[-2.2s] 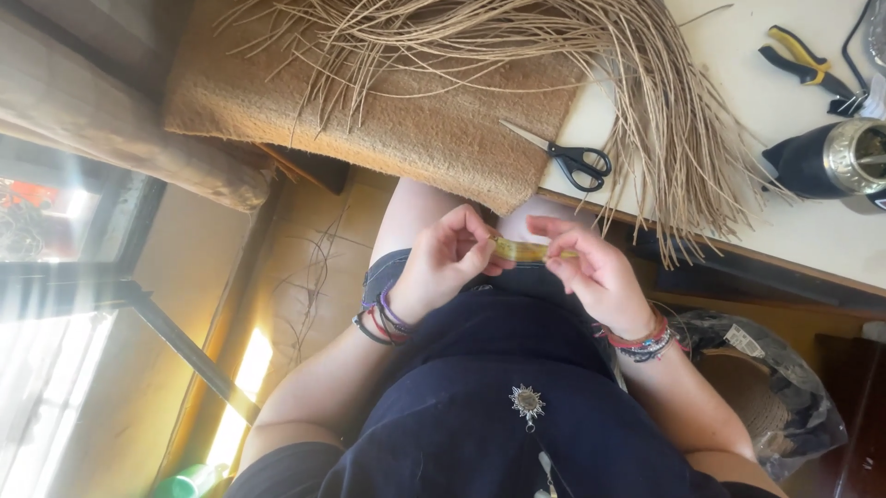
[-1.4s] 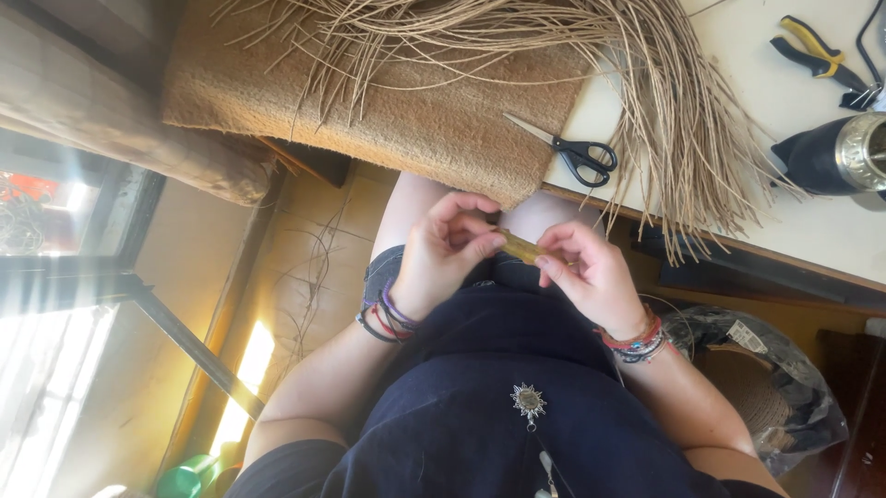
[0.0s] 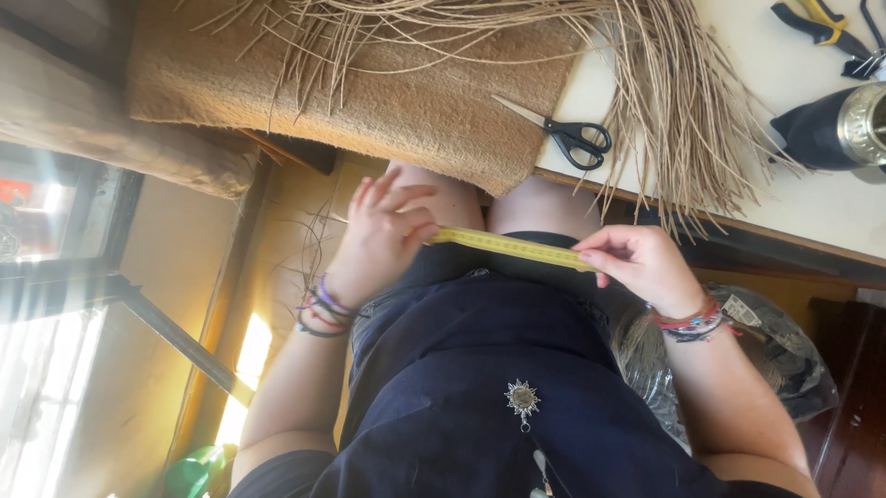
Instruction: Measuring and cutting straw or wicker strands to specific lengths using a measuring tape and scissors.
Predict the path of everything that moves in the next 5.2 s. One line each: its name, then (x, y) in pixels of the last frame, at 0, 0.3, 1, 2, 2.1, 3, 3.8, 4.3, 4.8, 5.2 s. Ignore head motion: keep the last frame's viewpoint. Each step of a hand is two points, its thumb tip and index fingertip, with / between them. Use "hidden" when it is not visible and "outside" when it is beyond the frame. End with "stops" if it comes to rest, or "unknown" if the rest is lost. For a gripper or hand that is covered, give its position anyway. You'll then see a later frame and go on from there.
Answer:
yellow measuring tape: (504, 245) (487, 251) (503, 249) (529, 247) (530, 246) (525, 251) (505, 236) (500, 252) stops
black-handled scissors: (556, 129) (556, 129) (556, 129) (556, 129) (556, 129) (556, 129) (556, 129) (552, 128) (585, 273) (535, 249)
short straw strand: (464, 232) (450, 234) (487, 244) (494, 238) (495, 238) (489, 242) (432, 269) (435, 231) (489, 198) (507, 224)
long straw cord: hidden hidden hidden hidden hidden hidden hidden (629, 271) (571, 202) (610, 242)
left hand: (442, 233)/(432, 227) (392, 235)/(381, 236) (488, 247)/(474, 243) (403, 227)/(392, 233) (401, 226)/(388, 234) (387, 227)/(375, 236) (564, 265)/(559, 263) (541, 224)/(543, 225) (484, 201)/(494, 210) (507, 226)/(512, 239)
right hand: (585, 256)/(575, 253) (590, 265)/(582, 263) (589, 260)/(582, 257) (618, 266)/(606, 264) (621, 268)/(611, 266) (623, 272)/(613, 270) (596, 258)/(589, 248) (581, 154)/(575, 117) (593, 330)/(570, 288) (518, 304)/(516, 256)

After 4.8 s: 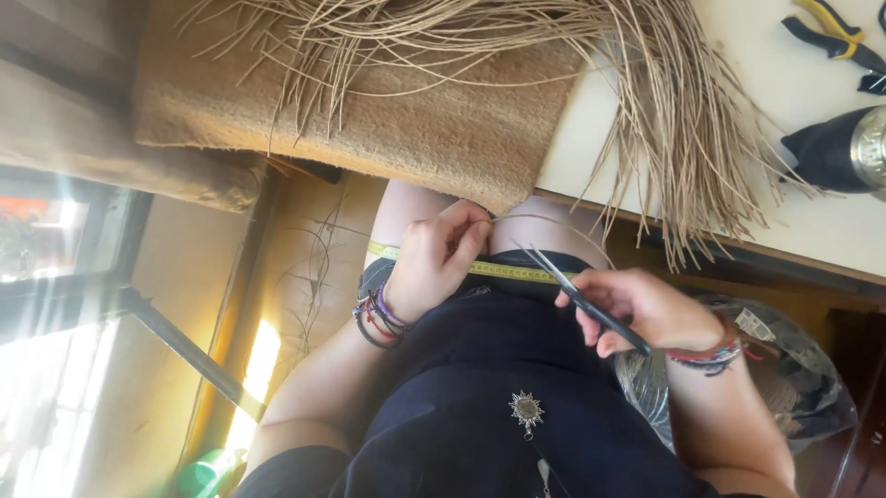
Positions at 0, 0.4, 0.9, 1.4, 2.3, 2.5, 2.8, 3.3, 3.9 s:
black-handled scissors: (581, 300) (531, 275) (526, 272) (551, 202) (552, 147) stops
short straw strand: (485, 223) (501, 253) (495, 262) (472, 233) (495, 250) (504, 217) (514, 224) (500, 227) (536, 278)
long straw cord: (568, 228) (605, 273) (601, 268) (524, 224) (552, 240) (554, 233) (520, 245) (520, 244) (557, 308)
left hand: (479, 226)/(490, 234) (501, 255)/(506, 268) (506, 262)/(504, 271) (469, 244)/(469, 262) (496, 261)/(494, 274) (502, 225)/(510, 228) (525, 227)/(528, 214) (496, 203)/(496, 200) (528, 266)/(531, 208)
right hand: (589, 358)/(568, 312) (514, 329)/(513, 280) (510, 312)/(513, 282) (539, 268)/(547, 213) (560, 209)/(534, 207) (554, 249)/(536, 258) (516, 254)/(500, 249) (536, 256)/(523, 254) (570, 283)/(561, 286)

